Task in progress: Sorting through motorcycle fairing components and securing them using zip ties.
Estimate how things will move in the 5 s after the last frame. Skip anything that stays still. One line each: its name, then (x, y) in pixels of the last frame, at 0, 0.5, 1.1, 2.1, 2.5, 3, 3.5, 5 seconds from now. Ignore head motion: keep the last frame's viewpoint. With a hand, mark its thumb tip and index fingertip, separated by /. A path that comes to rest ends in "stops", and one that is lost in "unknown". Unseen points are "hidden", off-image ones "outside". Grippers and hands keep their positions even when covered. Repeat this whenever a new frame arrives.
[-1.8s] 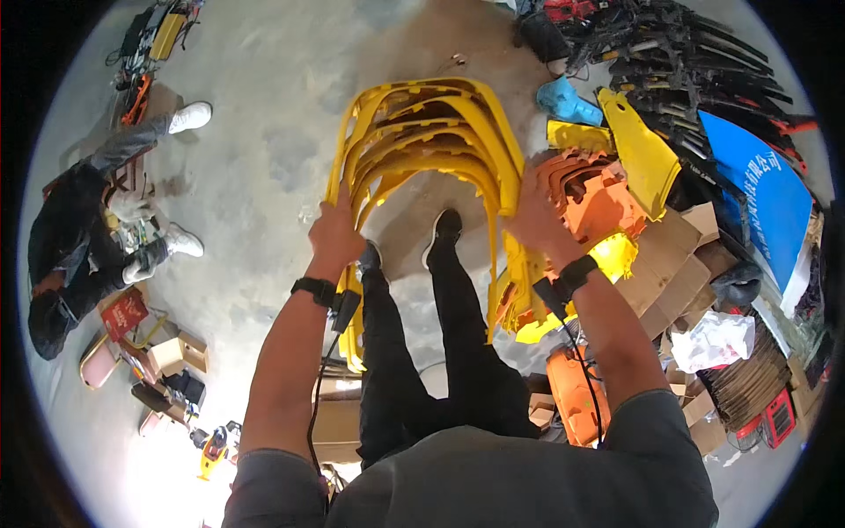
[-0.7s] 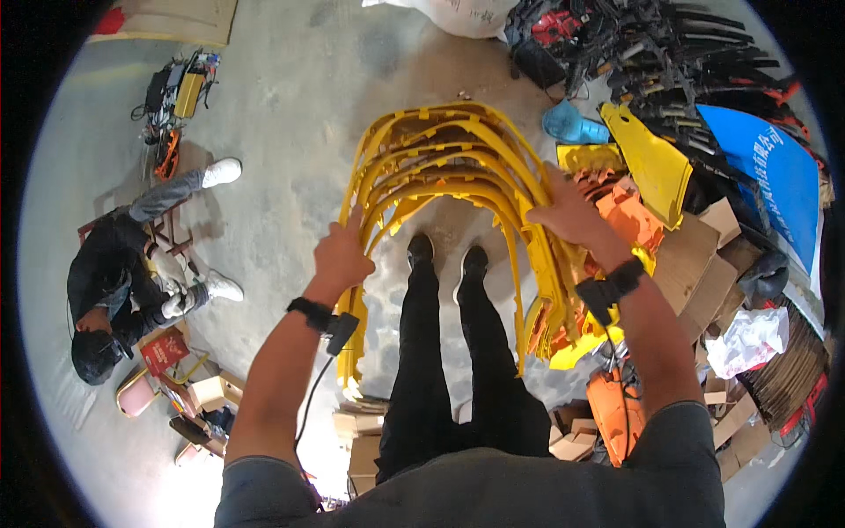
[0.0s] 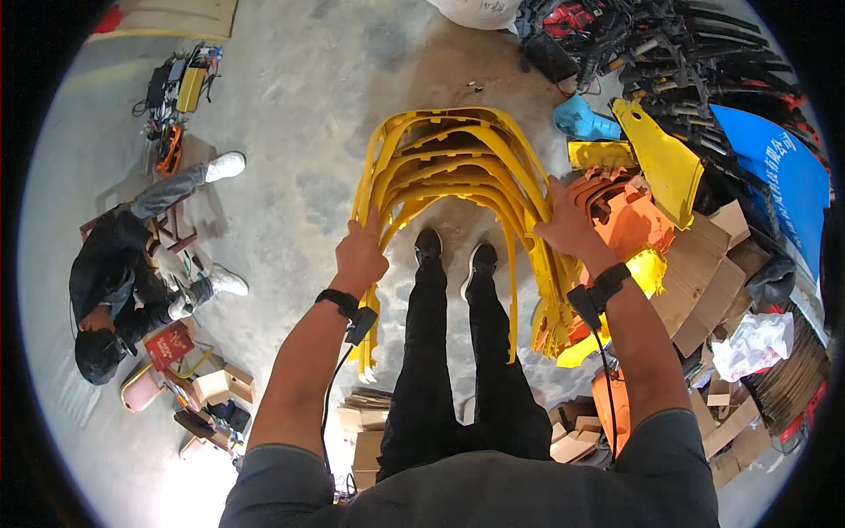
stack of yellow U-shaped fairings: (449, 156) (456, 157) (473, 146) (424, 144) (395, 169) (393, 194) (401, 201) (412, 199)
left hand: (372, 257)/(369, 207) (368, 241)/(371, 191) (373, 233)/(369, 183) (422, 258)/(401, 236) (442, 278)/(435, 260) (467, 285)/(469, 265) (480, 269)/(485, 259) (482, 274)/(490, 262)
right hand: (540, 226)/(554, 177) (564, 214)/(581, 168) (604, 316)/(580, 314) (475, 297)/(478, 283) (492, 308)/(494, 270) (499, 315)/(493, 264) (495, 312)/(510, 268) (503, 306)/(518, 266)

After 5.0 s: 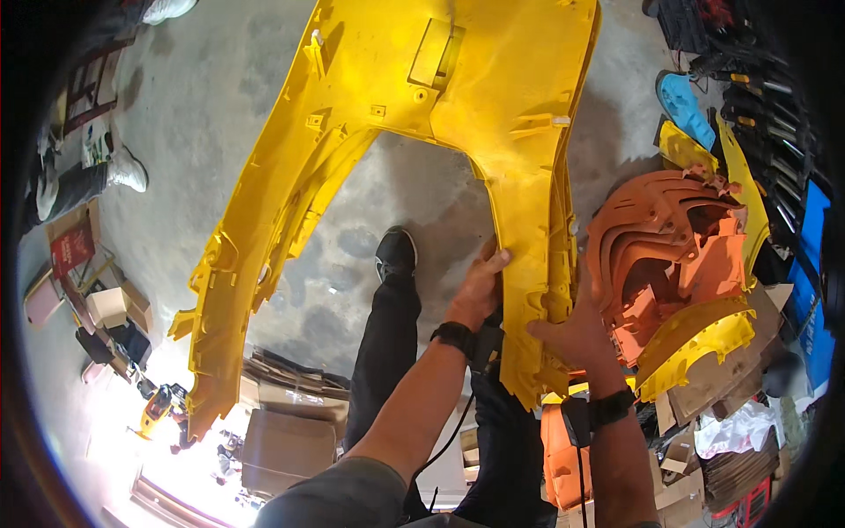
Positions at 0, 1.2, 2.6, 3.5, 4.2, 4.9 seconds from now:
stack of yellow U-shaped fairings: (429, 79) (430, 92) (431, 117) (417, 52) (440, 39) (458, 34)
left hand: (508, 251)/(516, 234) (285, 259)/(262, 206) (329, 258)/(309, 211) (290, 252)/(298, 206) (291, 226)/(286, 177) (231, 298)/(199, 247)
right hand: (537, 322)/(575, 259) (535, 308)/(565, 254) (533, 281)/(562, 241) (572, 276)/(591, 218) (550, 276)/(589, 220) (565, 403)/(577, 375)

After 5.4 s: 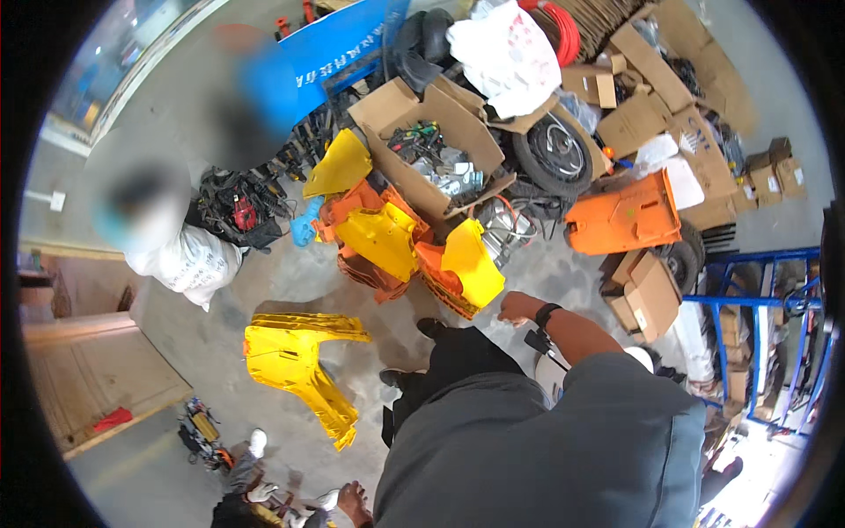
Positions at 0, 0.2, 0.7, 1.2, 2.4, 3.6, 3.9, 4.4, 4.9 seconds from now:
left hand: (358, 485)/(355, 484) (318, 471)/(314, 468) (322, 480)/(321, 480) (349, 496)/(340, 493) (353, 498)/(354, 499) (320, 485)/(327, 479) (319, 477)/(320, 470) (319, 458)/(316, 449) (327, 459)/(331, 462)
right hand: (501, 319)/(509, 321) (514, 334)/(520, 337) (506, 322)/(510, 325) (496, 311)/(498, 318) (497, 307)/(503, 313) (494, 304)/(496, 309) (491, 301)/(493, 306) (496, 299)/(497, 302) (500, 297)/(500, 299)

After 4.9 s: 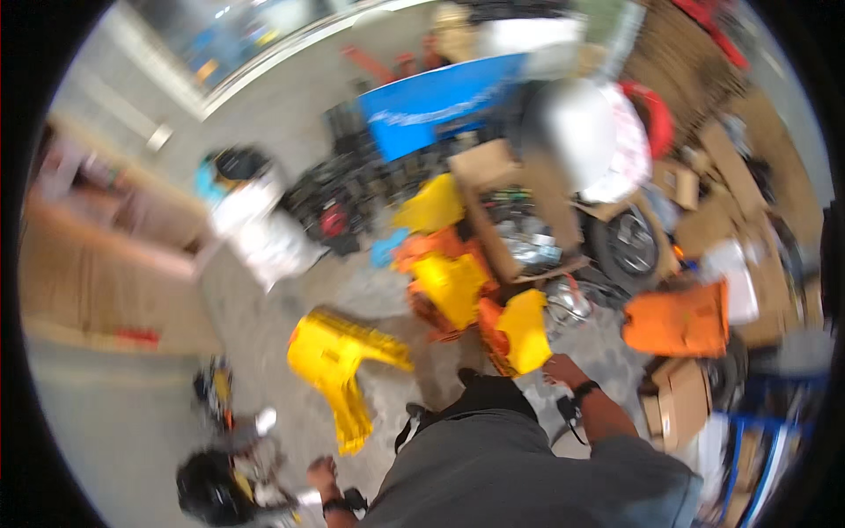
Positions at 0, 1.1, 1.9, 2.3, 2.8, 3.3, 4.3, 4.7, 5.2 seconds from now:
left hand: (326, 457)/(329, 462) (356, 489)/(354, 490) (356, 493)/(362, 496) (328, 471)/(330, 471) (293, 456)/(297, 456) (289, 468)/(293, 469) (340, 459)/(345, 464) (342, 471)/(348, 476) (307, 456)/(314, 466)
right hand: (541, 368)/(541, 369) (540, 350)/(541, 350) (509, 343)/(511, 341) (420, 313)/(423, 311) (500, 289)/(507, 293) (343, 234)/(348, 232) (319, 217)/(321, 217) (308, 202)/(309, 202) (301, 192)/(302, 190)

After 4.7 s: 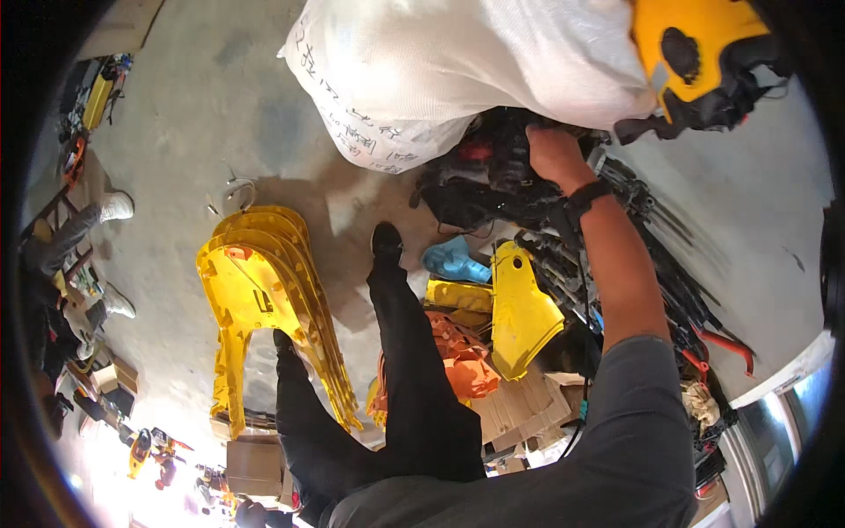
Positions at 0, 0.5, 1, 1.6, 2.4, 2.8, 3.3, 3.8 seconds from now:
tangled black cable with switch unit: hidden hidden (614, 231) (733, 350) hidden hidden hidden hidden
left hand: (249, 494)/(248, 491) (231, 494)/(223, 485) (225, 467)/(218, 457) (179, 471)/(161, 445) unknown
right hand: (534, 140)/(533, 133) (572, 189)/(573, 183) (647, 275)/(643, 263) (748, 388)/(747, 378) unknown

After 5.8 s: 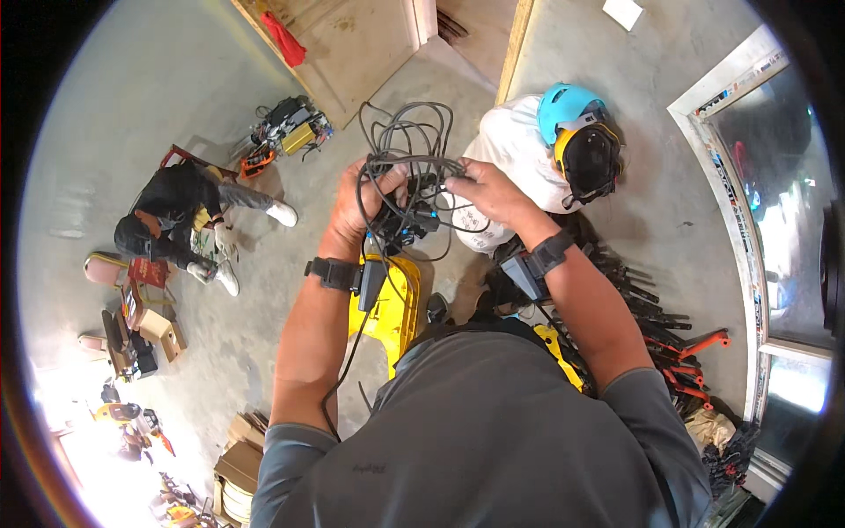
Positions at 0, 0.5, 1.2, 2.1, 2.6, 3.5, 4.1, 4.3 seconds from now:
tangled black cable with switch unit: (412, 182) (401, 190) (398, 185) (385, 171) (383, 179) (410, 192) stops
left hand: (403, 166)/(400, 177) (383, 199)/(373, 203) (378, 174)/(382, 183) (335, 166)/(356, 165) (347, 174)/(371, 169) (397, 185)/(411, 188) (416, 192)/(414, 181) (426, 197)/(420, 187)
right hand: (450, 185)/(448, 175) (538, 148)/(531, 139) (505, 169)/(500, 156) (470, 212)/(461, 205) (448, 226)/(444, 229) (474, 161)/(468, 171) (451, 214)/(450, 193) (444, 209)/(446, 203)

